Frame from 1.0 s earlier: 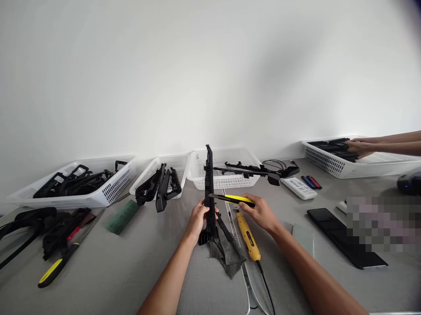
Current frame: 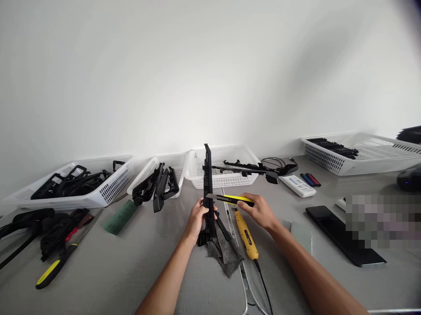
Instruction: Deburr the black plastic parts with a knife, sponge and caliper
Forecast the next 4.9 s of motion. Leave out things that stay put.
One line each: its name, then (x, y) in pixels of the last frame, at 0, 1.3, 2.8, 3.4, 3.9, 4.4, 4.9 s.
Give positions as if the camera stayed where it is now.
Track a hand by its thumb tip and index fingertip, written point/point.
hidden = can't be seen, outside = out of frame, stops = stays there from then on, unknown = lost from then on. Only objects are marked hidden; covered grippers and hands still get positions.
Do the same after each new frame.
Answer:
long black plastic part: (209, 195) (207, 205) (208, 217) (207, 225) (206, 229) stops
left hand: (209, 208)/(209, 204) (210, 203)/(213, 206) (209, 205)/(210, 205) (208, 204)/(211, 200) (210, 202)/(208, 208) (207, 199)/(212, 213) (210, 202)/(212, 212)
right hand: (237, 201)/(238, 207) (235, 201)/(234, 203) (240, 195)/(240, 195) (237, 198)/(236, 200) stops

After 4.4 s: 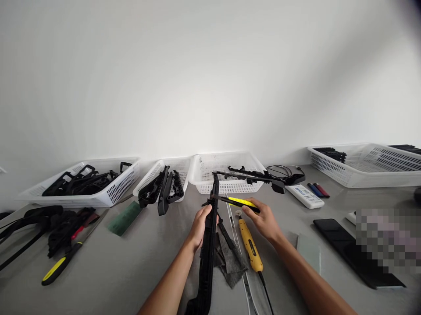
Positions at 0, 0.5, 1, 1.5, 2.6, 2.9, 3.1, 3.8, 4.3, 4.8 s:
long black plastic part: (210, 236) (211, 236) (209, 239) (209, 243) (209, 245) (209, 244) (209, 244) (209, 242) (209, 240) (211, 240)
yellow and black utility knife: (240, 203) (238, 206) (242, 202) (237, 208) (247, 199) (247, 198) (242, 201) (243, 198) (250, 198) (239, 204)
left hand: (212, 204)/(216, 219) (214, 208)/(216, 219) (210, 204)/(216, 216) (207, 203)/(214, 214) (213, 208)/(218, 203) (212, 208)/(216, 203) (211, 206)/(216, 202) (209, 206)/(213, 201) (209, 205)/(213, 211) (214, 206)/(221, 211)
right hand: (243, 206)/(241, 205) (241, 207)/(240, 208) (244, 205)/(242, 204) (241, 209)/(242, 216) (248, 201)/(248, 204) (250, 201)/(249, 203) (246, 204)/(246, 207) (246, 201)/(247, 202) (252, 201)/(253, 203) (243, 207)/(245, 210)

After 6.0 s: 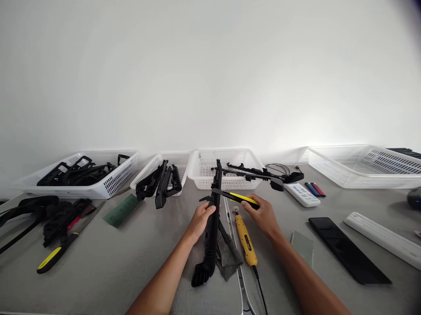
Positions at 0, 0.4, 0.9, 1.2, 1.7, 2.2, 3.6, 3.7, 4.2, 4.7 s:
long black plastic part: (212, 219) (214, 213) (214, 208) (214, 202) (213, 201) (216, 194) (214, 186) (214, 186) (213, 184) (210, 184)
yellow and black utility knife: (239, 198) (242, 194) (240, 197) (235, 202) (238, 199) (238, 196) (237, 201) (240, 199) (238, 203) (235, 211)
left hand: (217, 205)/(221, 208) (218, 206)/(221, 210) (220, 212)/(218, 209) (219, 214)/(218, 207) (218, 213)/(216, 208) (223, 215)/(219, 206) (219, 207)/(215, 199) (219, 207)/(215, 201) (211, 209)/(214, 197) (199, 194)/(211, 195)
right hand: (242, 200)/(243, 203) (245, 198)/(246, 199) (244, 201)/(244, 204) (239, 204)/(239, 204) (241, 202)/(242, 205) (242, 200)/(242, 199) (242, 204)/(243, 206) (244, 202)/(244, 204) (243, 205)/(243, 208) (241, 211)/(241, 215)

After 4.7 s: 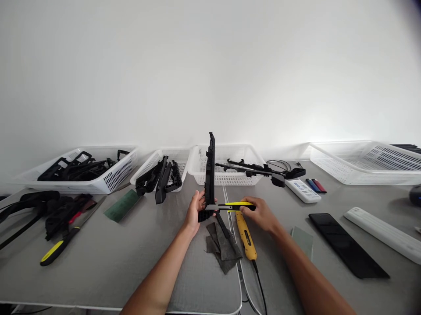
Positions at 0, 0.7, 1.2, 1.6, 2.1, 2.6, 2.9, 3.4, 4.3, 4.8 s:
long black plastic part: (210, 179) (210, 179) (208, 179) (208, 179) (210, 182) (211, 187) (212, 188) (211, 194) (211, 208) (210, 210)
yellow and black utility knife: (235, 207) (228, 209) (235, 207) (237, 203) (237, 200) (235, 199) stops
left hand: (199, 190)/(211, 190) (190, 188)/(211, 190) (189, 187)/(210, 189) (193, 188)/(210, 191) (200, 189)/(212, 194) (202, 191)/(214, 199) (203, 191)/(214, 199) (206, 192)/(212, 201) (212, 197)/(213, 198) (211, 200)/(213, 192)
right hand: (241, 207)/(241, 210) (235, 211)/(236, 213) (242, 210)/(241, 211) (242, 205)/(243, 208) (242, 202)/(243, 204) (239, 200)/(240, 203) (239, 201)/(239, 203) (242, 199)/(242, 202) (245, 199)/(242, 199) (245, 203)/(240, 203)

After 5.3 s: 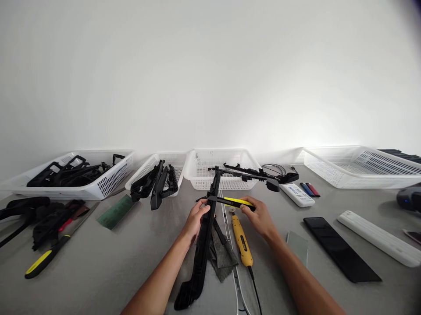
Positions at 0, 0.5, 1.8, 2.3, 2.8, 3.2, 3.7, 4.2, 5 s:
long black plastic part: (206, 230) (205, 234) (204, 231) (200, 243) (201, 245) (200, 244) (200, 245) (200, 244) (204, 235)
yellow and black utility knife: (234, 202) (233, 203) (239, 195) (238, 197) (240, 194) (242, 192) (241, 193) (238, 198) (236, 196)
right hand: (242, 205)/(238, 205) (240, 205)/(236, 205) (242, 199)/(239, 196) (242, 200)/(239, 200) (245, 198)/(242, 196) (247, 196)/(244, 195) (247, 197)/(243, 196) (243, 199)/(240, 198) (241, 200)/(239, 199)

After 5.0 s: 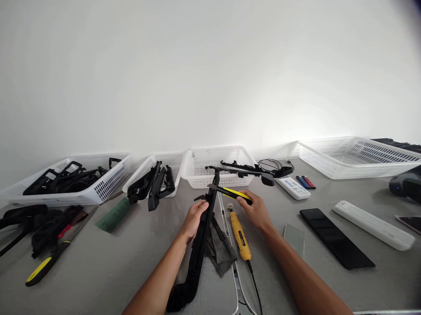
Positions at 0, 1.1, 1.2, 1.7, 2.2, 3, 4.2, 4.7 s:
long black plastic part: (202, 234) (206, 220) (206, 220) (207, 217) (208, 217) (209, 208) (212, 197) (211, 196)
left hand: (210, 202)/(210, 207) (210, 203)/(211, 207) (209, 202)/(212, 207) (210, 204)/(212, 208) (211, 204)/(213, 211) (212, 206)/(215, 208) (218, 214)/(214, 206) (218, 211)/(213, 204)

